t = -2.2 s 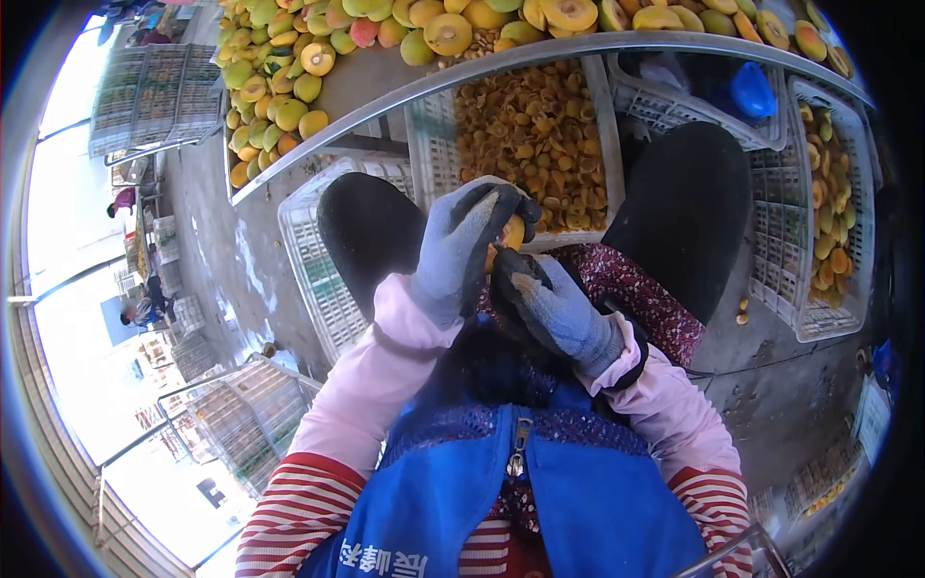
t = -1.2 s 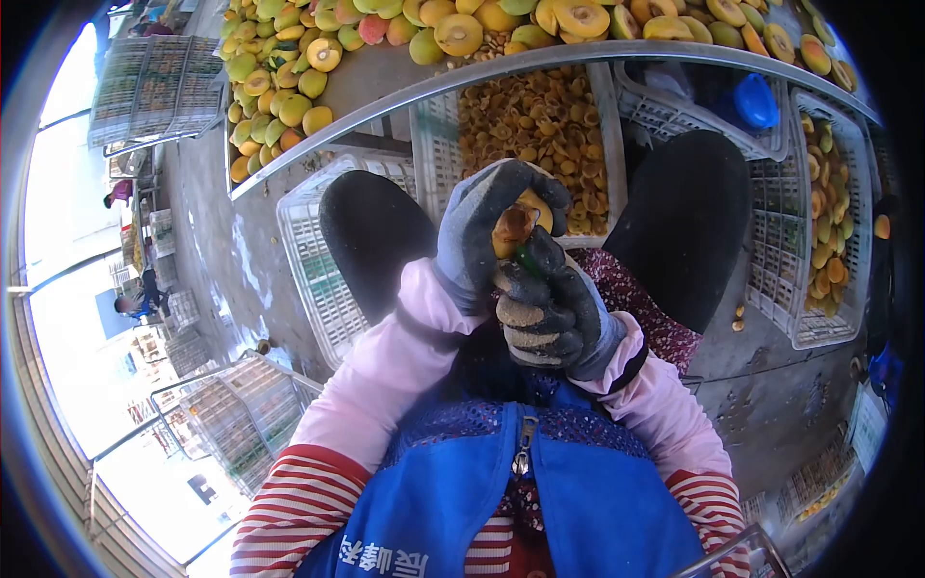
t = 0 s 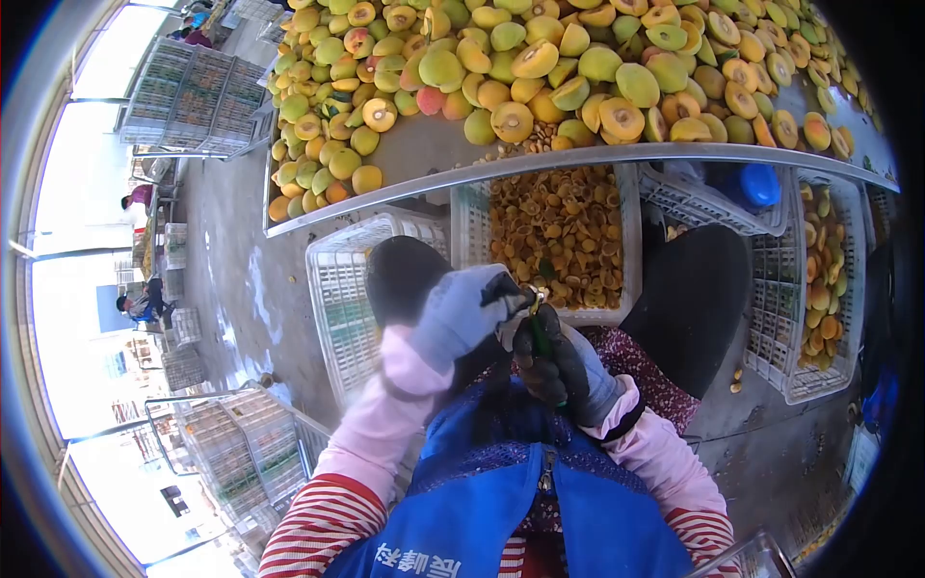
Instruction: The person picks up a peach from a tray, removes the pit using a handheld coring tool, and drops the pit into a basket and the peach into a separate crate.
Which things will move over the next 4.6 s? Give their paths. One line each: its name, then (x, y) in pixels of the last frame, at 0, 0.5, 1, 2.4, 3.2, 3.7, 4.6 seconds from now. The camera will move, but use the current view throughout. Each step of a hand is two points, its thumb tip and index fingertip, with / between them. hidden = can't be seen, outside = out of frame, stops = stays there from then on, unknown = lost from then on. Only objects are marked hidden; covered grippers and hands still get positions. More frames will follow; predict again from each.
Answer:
green-handled coring tool: (539, 327) (557, 294) (562, 274) (546, 319) (545, 321) (572, 310) (588, 267)
yellow-orange peach half: (367, 179) (385, 161) (508, 237) (552, 294) (544, 297) (507, 295) hidden
brown peach pit: (539, 293) (572, 247) hidden hidden hidden hidden hidden
brown peach pit: hidden hidden (511, 235) hidden hidden (572, 279) hidden
left hand: (511, 288)/(500, 285) (393, 153)/(373, 154) (495, 252)/(502, 205) (550, 266)/(558, 263) (546, 281)/(556, 268) (478, 260)/(513, 271) (497, 136)/(486, 127)
right hand: (554, 305)/(524, 345) (560, 269)/(534, 285) (579, 275)/(546, 277) (545, 346)/(529, 320) (549, 318)/(537, 361) (589, 301)/(576, 337) (604, 275)/(564, 292)

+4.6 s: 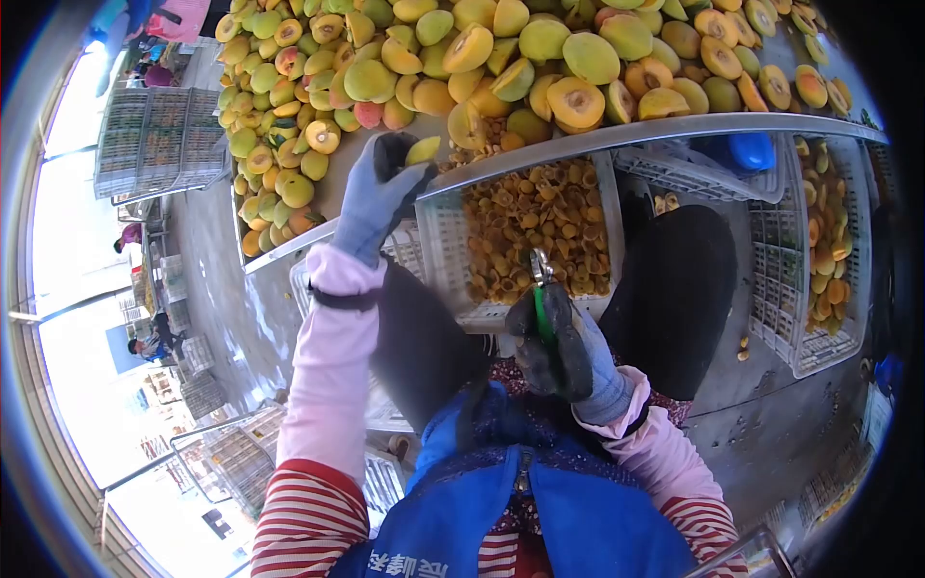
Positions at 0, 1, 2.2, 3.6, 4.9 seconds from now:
green-handled coring tool: (542, 296) (523, 357) (503, 350) hidden (513, 377)
green-skinned peach half: (421, 152) (497, 351) (505, 344) (516, 347) (497, 362)
left hand: (423, 158)/(417, 143) (465, 351)/(503, 298) (499, 318)/(519, 310) (506, 328)/(525, 315) (468, 332)/(512, 328)
right hand: (558, 308)/(519, 323) (511, 398)/(515, 344) (505, 381)/(492, 351) (523, 372)/(510, 389) (527, 354)/(511, 398)

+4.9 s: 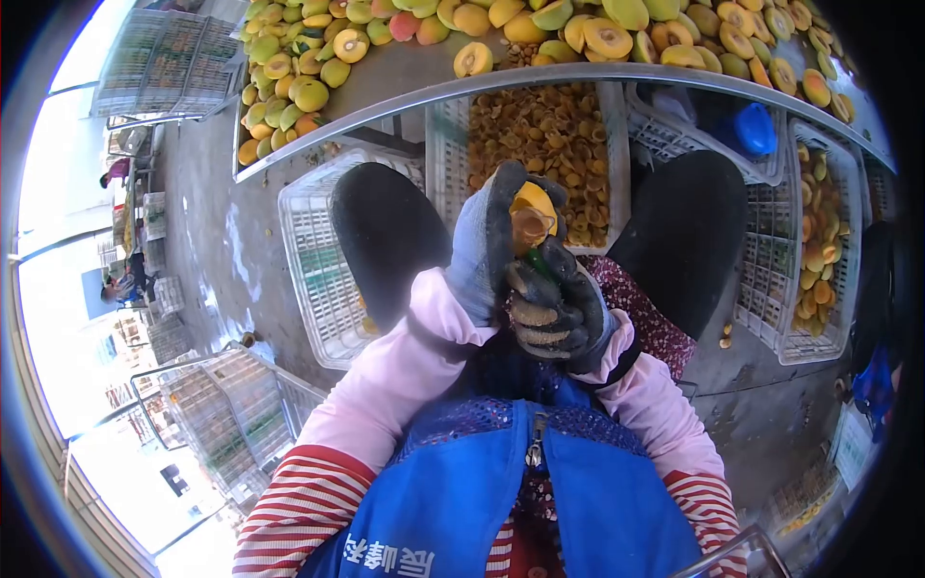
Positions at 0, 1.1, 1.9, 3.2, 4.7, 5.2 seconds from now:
green-handled coring tool: (535, 259) (530, 233) (577, 159) (531, 232) (535, 225) (516, 253)
yellow peach half: (473, 61) (473, 61) (525, 119) (505, 217) (491, 225) (488, 221)
left hand: (508, 171)/(545, 193) (505, 195)/(505, 187) (532, 128)/(503, 103) (500, 181)/(510, 171) (487, 185)/(495, 179) (481, 194)/(498, 188)
right hand: (549, 240)/(534, 277) (541, 211)/(512, 247) (558, 173)/(547, 165) (520, 268)/(535, 230) (518, 252)/(523, 209) (508, 274)/(526, 226)

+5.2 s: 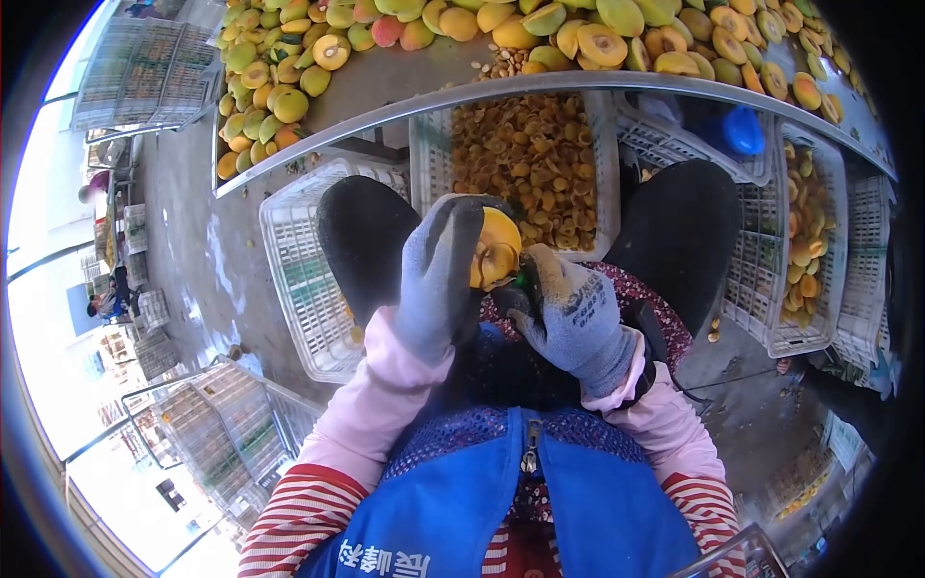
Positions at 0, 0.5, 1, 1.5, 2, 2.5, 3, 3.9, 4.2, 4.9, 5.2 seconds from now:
green-handled coring tool: (517, 277) (512, 267) (513, 270) (512, 274) (516, 278) (520, 283) (520, 299) (550, 229) (569, 216) (545, 219) (533, 237)
yellow peach half: (490, 249) (495, 241) (496, 254) (500, 251) (522, 243) (505, 237) (511, 263) hidden hidden hidden hidden
left hand: (484, 224)/(500, 213) (462, 212)/(488, 201) (513, 238)/(520, 219) (508, 224)/(514, 224) (529, 216)/(542, 214) (521, 215)/(529, 218) (521, 221)/(543, 228) (425, 68)/(396, 35) (466, 55)/(463, 27) (492, 141)/(531, 151) (505, 176)/(528, 171)
right hand: (509, 299)/(527, 251) (498, 289)/(515, 259) (507, 288)/(508, 257) (507, 299)/(492, 272) (535, 258)/(507, 301) (532, 255)/(533, 307) (531, 264)/(525, 330) (557, 198)/(534, 222) (580, 187)/(553, 203) (536, 255)/(548, 215) (518, 275)/(523, 228)

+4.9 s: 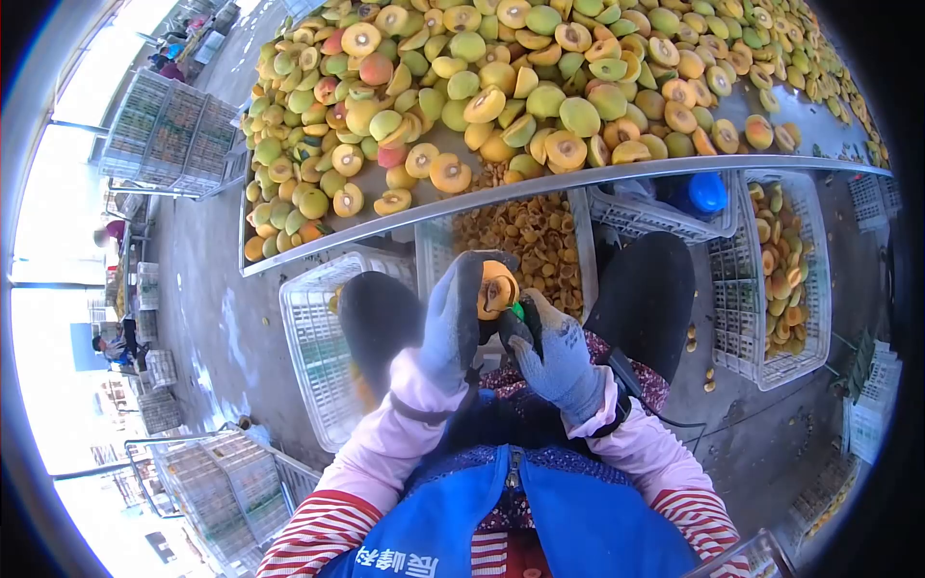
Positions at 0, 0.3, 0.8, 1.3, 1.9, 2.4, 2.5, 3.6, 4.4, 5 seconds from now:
green-handled coring tool: (516, 309) (510, 322) (511, 338) (503, 335) hidden (384, 218) (421, 147) (482, 176) (512, 273) (449, 295)
orange peach half: (493, 290) (499, 300) (509, 308) (370, 312) hidden hidden hidden hidden hidden hidden
large yellow peach half: hidden hidden hidden hidden hidden hidden hidden hidden (457, 288) (400, 314)
left hand: (472, 259)/(502, 262) (482, 283)/(501, 276) (509, 274)/(526, 291) (356, 300)/(366, 285) (310, 373)/(313, 367) (246, 285)/(250, 272) (267, 191)/(269, 179) (399, 119)/(385, 77) (459, 316)/(455, 256) (356, 296)/(396, 275)
right hand: (510, 336)/(518, 306) (500, 351)/(503, 317) (525, 319)/(516, 363) (512, 312)/(487, 345) unknown

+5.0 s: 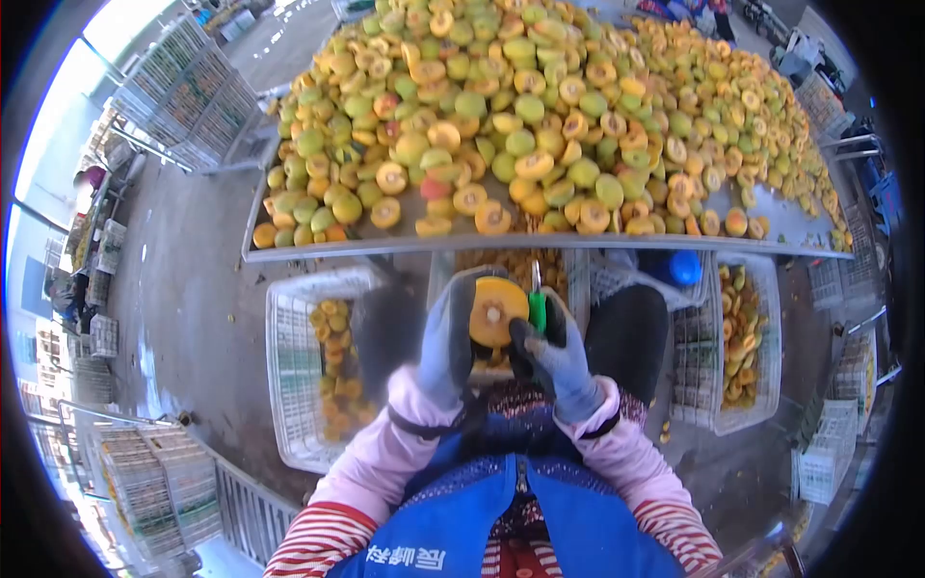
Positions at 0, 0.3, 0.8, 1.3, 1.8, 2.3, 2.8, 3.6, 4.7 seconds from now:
green-handled coring tool: (536, 303) (545, 317) (530, 344) (558, 303) (517, 330) hidden hidden (535, 368) (563, 367)
large yellow peach half: (496, 312) (500, 323) (526, 322) (515, 335) (494, 314) (523, 317) (544, 324) (531, 324) (551, 343)
left hand: (463, 289)/(492, 281) (469, 299)/(497, 294) (513, 309)/(516, 292) (509, 323)/(512, 301) (487, 305)/(485, 287) (521, 305)/(522, 287) (545, 310)/(548, 299) (535, 319)/(538, 302) (549, 320)/(563, 320)
right hand: (521, 335)/(525, 305) (533, 335)/(533, 321) (521, 371)/(525, 348) (541, 316)/(544, 295) (506, 347)/(524, 338) (517, 367)/(512, 343) (541, 353)/(517, 370) (547, 338)/(517, 373) (572, 353)/(579, 384)

